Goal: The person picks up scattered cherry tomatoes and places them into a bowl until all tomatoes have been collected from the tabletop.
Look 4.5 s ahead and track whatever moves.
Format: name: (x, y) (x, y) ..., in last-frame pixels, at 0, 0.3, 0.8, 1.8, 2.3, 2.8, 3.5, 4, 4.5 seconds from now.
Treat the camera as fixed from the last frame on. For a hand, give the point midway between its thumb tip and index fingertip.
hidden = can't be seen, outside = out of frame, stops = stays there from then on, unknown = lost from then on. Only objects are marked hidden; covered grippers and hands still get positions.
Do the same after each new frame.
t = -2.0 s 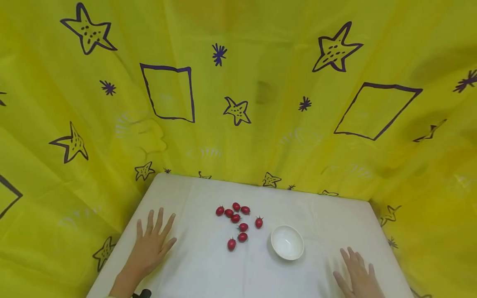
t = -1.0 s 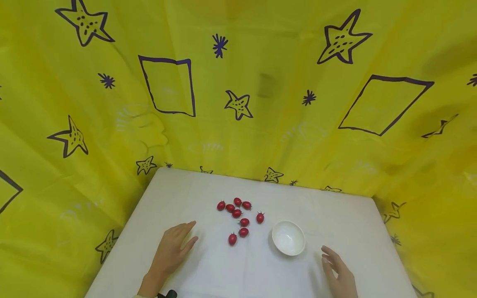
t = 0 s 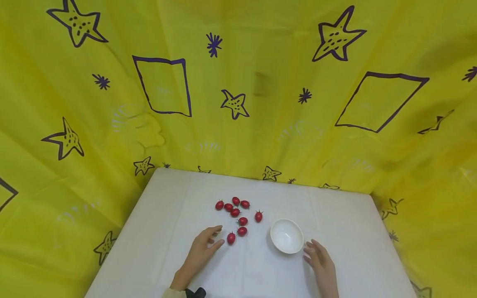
red cherry tomato: (231, 238) (231, 238) (232, 240) (233, 238) (245, 240) (262, 237) (280, 237) (287, 239) (289, 242)
left hand: (226, 234) (232, 240) (237, 242) (237, 241) (250, 242) (267, 239) (284, 239) (290, 242) (292, 243)
right hand: (315, 244) (312, 243) (307, 240) stops

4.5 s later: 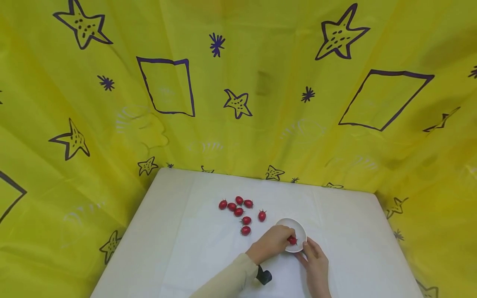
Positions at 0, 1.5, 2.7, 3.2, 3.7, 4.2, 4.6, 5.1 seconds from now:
red cherry tomato: (262, 216) hidden (263, 215) (263, 214) (270, 218) (277, 223) (283, 230) (287, 236)
left hand: (295, 242) (286, 224) (269, 217) (270, 217) (276, 219) (284, 226) (290, 234) (291, 238)

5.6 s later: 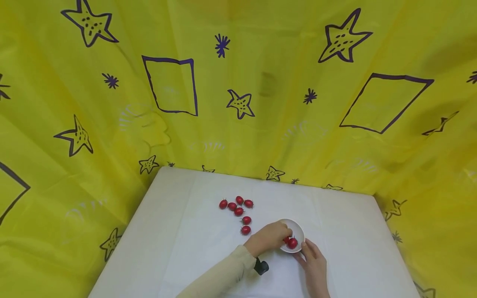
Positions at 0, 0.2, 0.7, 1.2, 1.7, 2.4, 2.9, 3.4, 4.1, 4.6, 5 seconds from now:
left hand: (291, 241) (291, 242) (291, 240) (290, 237) (281, 231) (252, 214) (234, 208) (226, 203) (227, 204) (227, 204) (232, 205)

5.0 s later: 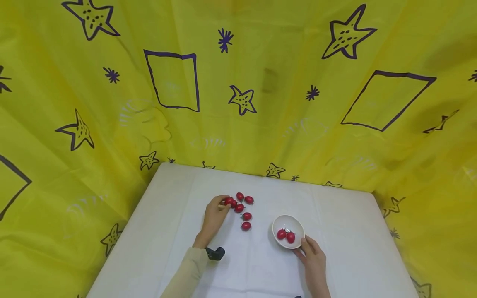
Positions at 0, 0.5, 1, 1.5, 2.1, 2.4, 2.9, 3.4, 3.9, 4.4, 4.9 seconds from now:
red cherry tomato: (228, 201) (238, 205) (252, 211) (266, 217) (281, 223) (285, 224) (287, 225) (288, 227) stops
left hand: (233, 202) (243, 205) (257, 212) (271, 218) (285, 224) (290, 226) (291, 227) (292, 229) stops

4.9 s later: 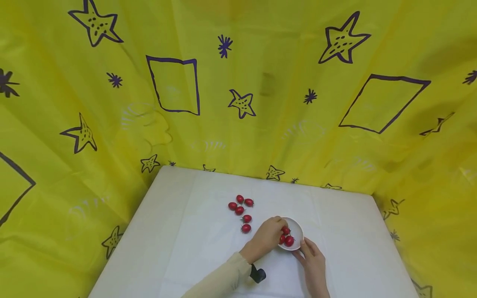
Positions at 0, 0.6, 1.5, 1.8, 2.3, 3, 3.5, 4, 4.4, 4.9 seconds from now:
red cherry tomato: (246, 228) (246, 228) (246, 228) (246, 228) (246, 228) (247, 228) (253, 223) (262, 222) (269, 223) (278, 228)
left hand: (289, 231) (276, 231) (255, 227) (254, 224) (251, 228) (253, 229) (259, 225) (268, 224) (276, 225) (284, 229)

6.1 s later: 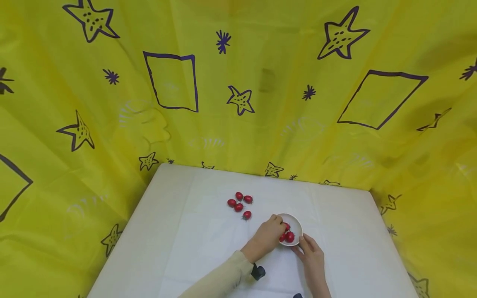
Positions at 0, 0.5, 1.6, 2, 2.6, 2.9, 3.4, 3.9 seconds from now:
red cherry tomato: (247, 215) (247, 215) (248, 215) (249, 215) (249, 215) (252, 217) (259, 221) (269, 223)
left hand: (285, 233) (287, 229) (259, 214) (252, 214) (251, 216) (255, 218) (264, 223) (274, 225)

